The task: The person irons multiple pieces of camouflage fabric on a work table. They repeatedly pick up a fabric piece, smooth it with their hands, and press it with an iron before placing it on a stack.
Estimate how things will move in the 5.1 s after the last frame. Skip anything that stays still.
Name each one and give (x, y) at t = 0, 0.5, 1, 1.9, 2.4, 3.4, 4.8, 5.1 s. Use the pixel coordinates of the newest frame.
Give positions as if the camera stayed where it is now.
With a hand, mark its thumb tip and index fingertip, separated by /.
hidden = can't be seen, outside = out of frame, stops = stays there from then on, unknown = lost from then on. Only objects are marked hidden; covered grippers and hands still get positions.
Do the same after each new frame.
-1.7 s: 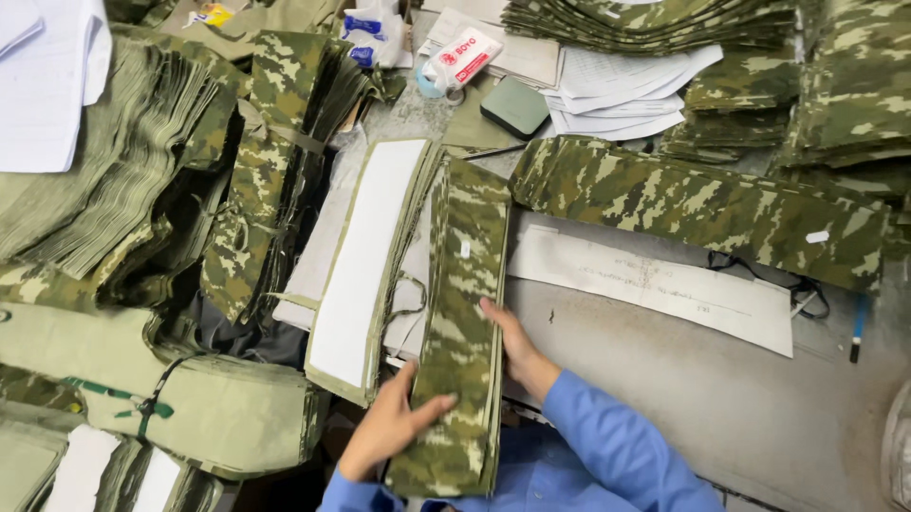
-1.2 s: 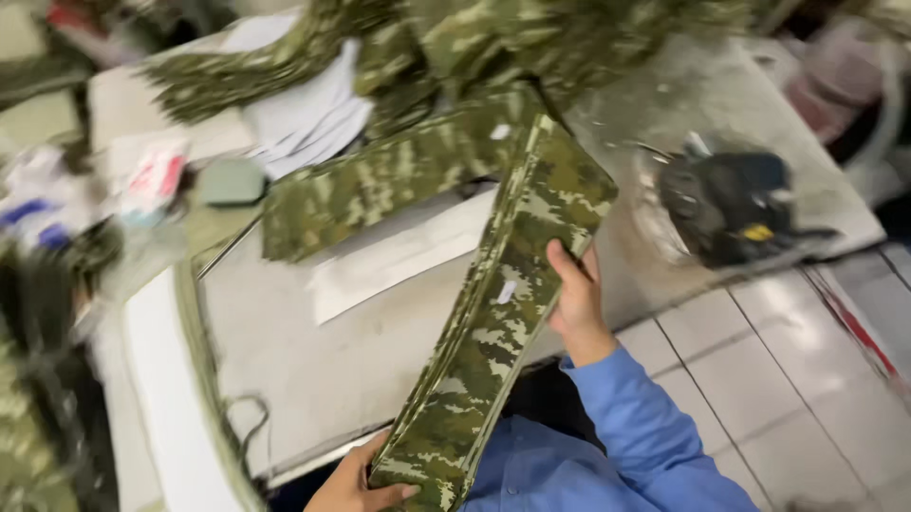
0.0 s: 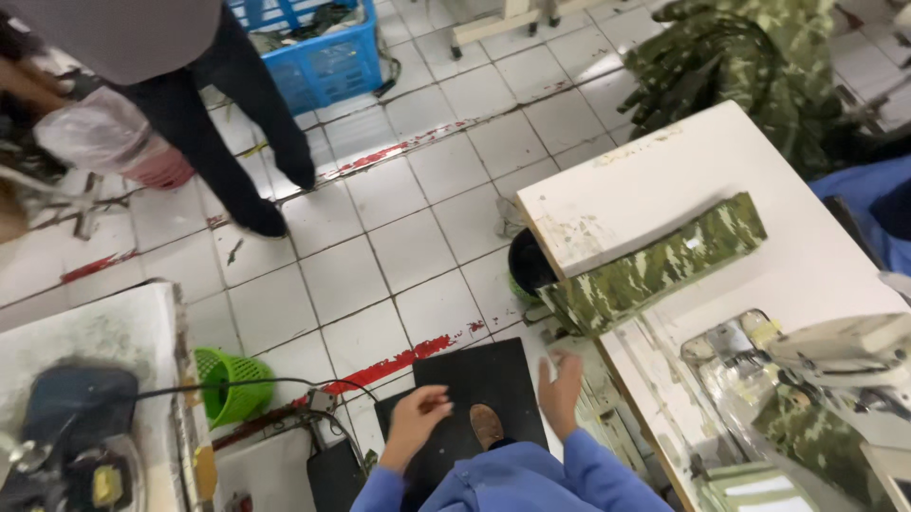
left hand: (448, 410)/(446, 394) outside outside outside unknown
right hand: (543, 366)/(549, 358) outside unknown

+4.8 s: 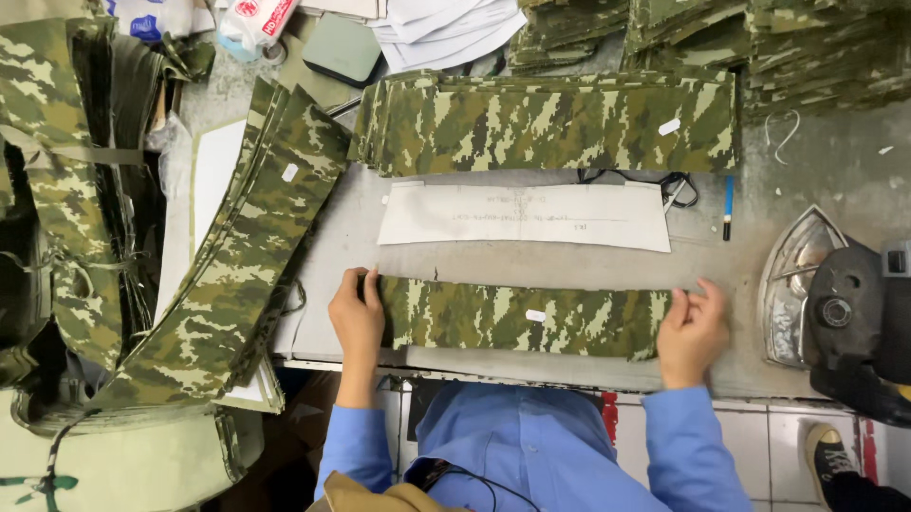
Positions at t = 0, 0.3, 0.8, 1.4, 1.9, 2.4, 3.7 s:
steam iron: (840, 306) (840, 306) (840, 306) (840, 306) (838, 323) (693, 390) (535, 315)
left hand: (372, 274)/(369, 280) (434, 283)/(417, 261) (565, 331)/(590, 306) (560, 322)/(587, 301) (555, 329)/(584, 305) (560, 332)/(588, 307) (438, 315)/(443, 314)
right hand: (675, 293)/(695, 284) (668, 288)/(682, 283) (626, 334)/(599, 313) (589, 339)/(593, 289) (881, 287)/outside (707, 364)/(735, 326) (502, 319)/(498, 276)

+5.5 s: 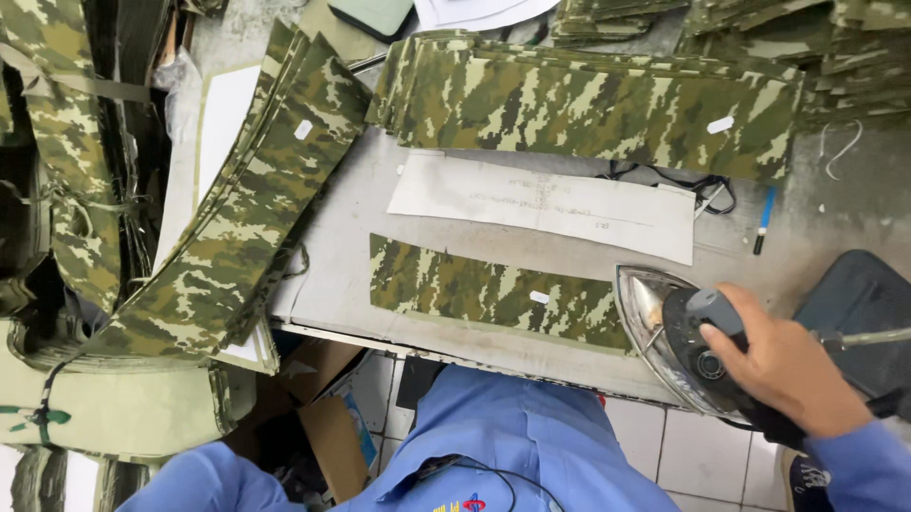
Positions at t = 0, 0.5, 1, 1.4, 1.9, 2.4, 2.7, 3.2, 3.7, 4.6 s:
wide stack of camouflage strips: (587, 107) (587, 107) (587, 107) (582, 87) (582, 84) (583, 108) stops
white paper template: (541, 203) (541, 203) (541, 203) (541, 203) (541, 203) (541, 203) (541, 203) (607, 87) (586, 66) (586, 66)
steam iron: (700, 344) (847, 336) stops
camouflage fabric strip: (512, 299) (512, 299) (512, 299) (512, 299) (512, 299) (526, 300) (546, 241) (597, 151) (560, 192) (544, 177)
left hand: outside (380, 285)/(353, 264) (390, 258)/(336, 228) (487, 139)/(550, 44) (501, 147)/(549, 36) (399, 273)/(367, 250) (393, 221)/(377, 239) (375, 114)/(380, 120) (394, 156)/(395, 167) (336, 156)/(327, 153)
right hand: (708, 332)/(718, 290) (795, 316)/(850, 291) (660, 298)/(709, 249) (626, 141)/(605, 69) (607, 143)/(608, 47) (647, 322)/(700, 296) (691, 268)/(700, 264) (801, 173)/(805, 176) (726, 209)/(720, 220) (583, 282)/(585, 276)

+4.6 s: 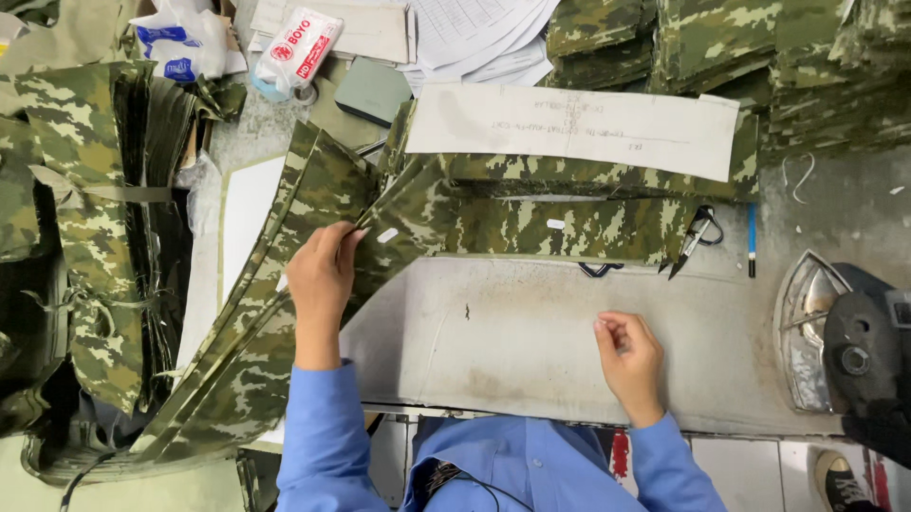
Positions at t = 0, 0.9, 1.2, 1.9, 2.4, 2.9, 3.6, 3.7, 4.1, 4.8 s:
steam iron: (850, 346) (850, 346) (850, 346) (850, 346) (850, 346) (822, 383) (721, 397) (705, 391) (669, 385) (578, 374)
camouflage fabric strip: (356, 263) (570, 373) (566, 366) (572, 348) stops
left hand: (361, 231)/(354, 229) (435, 359)/(428, 361) (432, 321)/(417, 325) (603, 382)/(632, 358) (598, 377)/(627, 352) (595, 381)/(618, 356) (592, 385)/(619, 358) (593, 385)/(618, 359) (580, 381)/(595, 368) (488, 375)/(497, 370)
right hand: (601, 323)/(602, 317) (716, 334)/(726, 337) (703, 341)/(714, 353) (663, 386)/(645, 367) (697, 394)/(672, 370) (851, 369)/(881, 330) (744, 382)/(768, 350) (728, 387)/(747, 349) (678, 390)/(695, 348) (565, 385)/(578, 339)

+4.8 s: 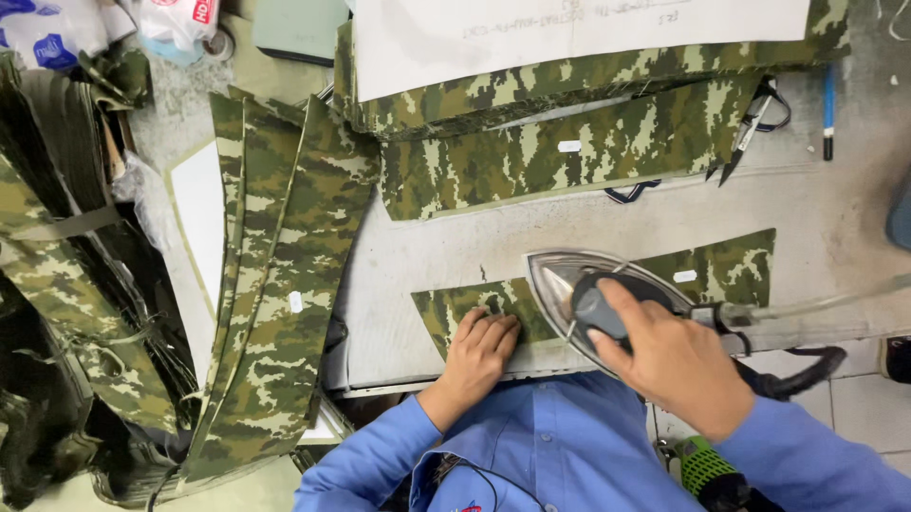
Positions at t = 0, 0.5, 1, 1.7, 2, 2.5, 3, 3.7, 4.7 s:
steam iron: (609, 310) (509, 300) (469, 289) (786, 279) outside outside stops
camouflage fabric strip: (591, 299) (591, 299) (591, 299) (591, 299) (591, 299) (582, 299) (548, 157) stops
camouflage fabric strip: hidden hidden hidden hidden hidden hidden hidden (447, 368) (592, 299)
left hand: (509, 332)/(518, 324) (453, 345)/(452, 335) (445, 365)/(432, 328) (478, 292)/(490, 273) (435, 289)/(389, 272) (419, 320)/(414, 314) (331, 183)/(279, 184) (550, 299)/(541, 293) (480, 269)/(451, 259)
right hand: (597, 337)/(604, 281) (477, 343)/(466, 288) (430, 339)/(409, 287) (817, 274)/(830, 225) outside (736, 267)/(777, 218) (691, 161)/(713, 143) (629, 285)/(638, 207) (753, 226)/(787, 233)

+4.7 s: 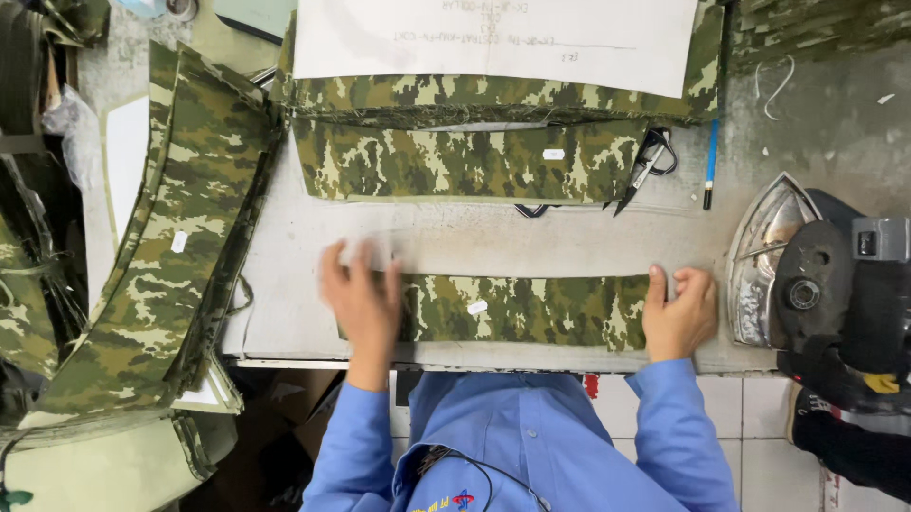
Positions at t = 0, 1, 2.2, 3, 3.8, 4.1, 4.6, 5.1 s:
steam iron: (809, 282) (809, 282) (684, 390) (628, 332) (514, 320) (489, 314) (393, 278) (378, 271)
left hand: (393, 259)/(366, 243) (538, 315)/(564, 295) (533, 322)/(560, 300) (525, 325)/(543, 309) (422, 319)/(428, 317) (371, 319)/(379, 311) (330, 353)/(332, 339) (350, 350)/(341, 313)
right hand: (653, 269)/(679, 278) (585, 340)/(570, 306) (721, 389)/(745, 358) (632, 341)/(656, 306) (491, 339)/(510, 296) (461, 334)/(481, 289) (341, 309)/(353, 261) (328, 297)/(336, 251)

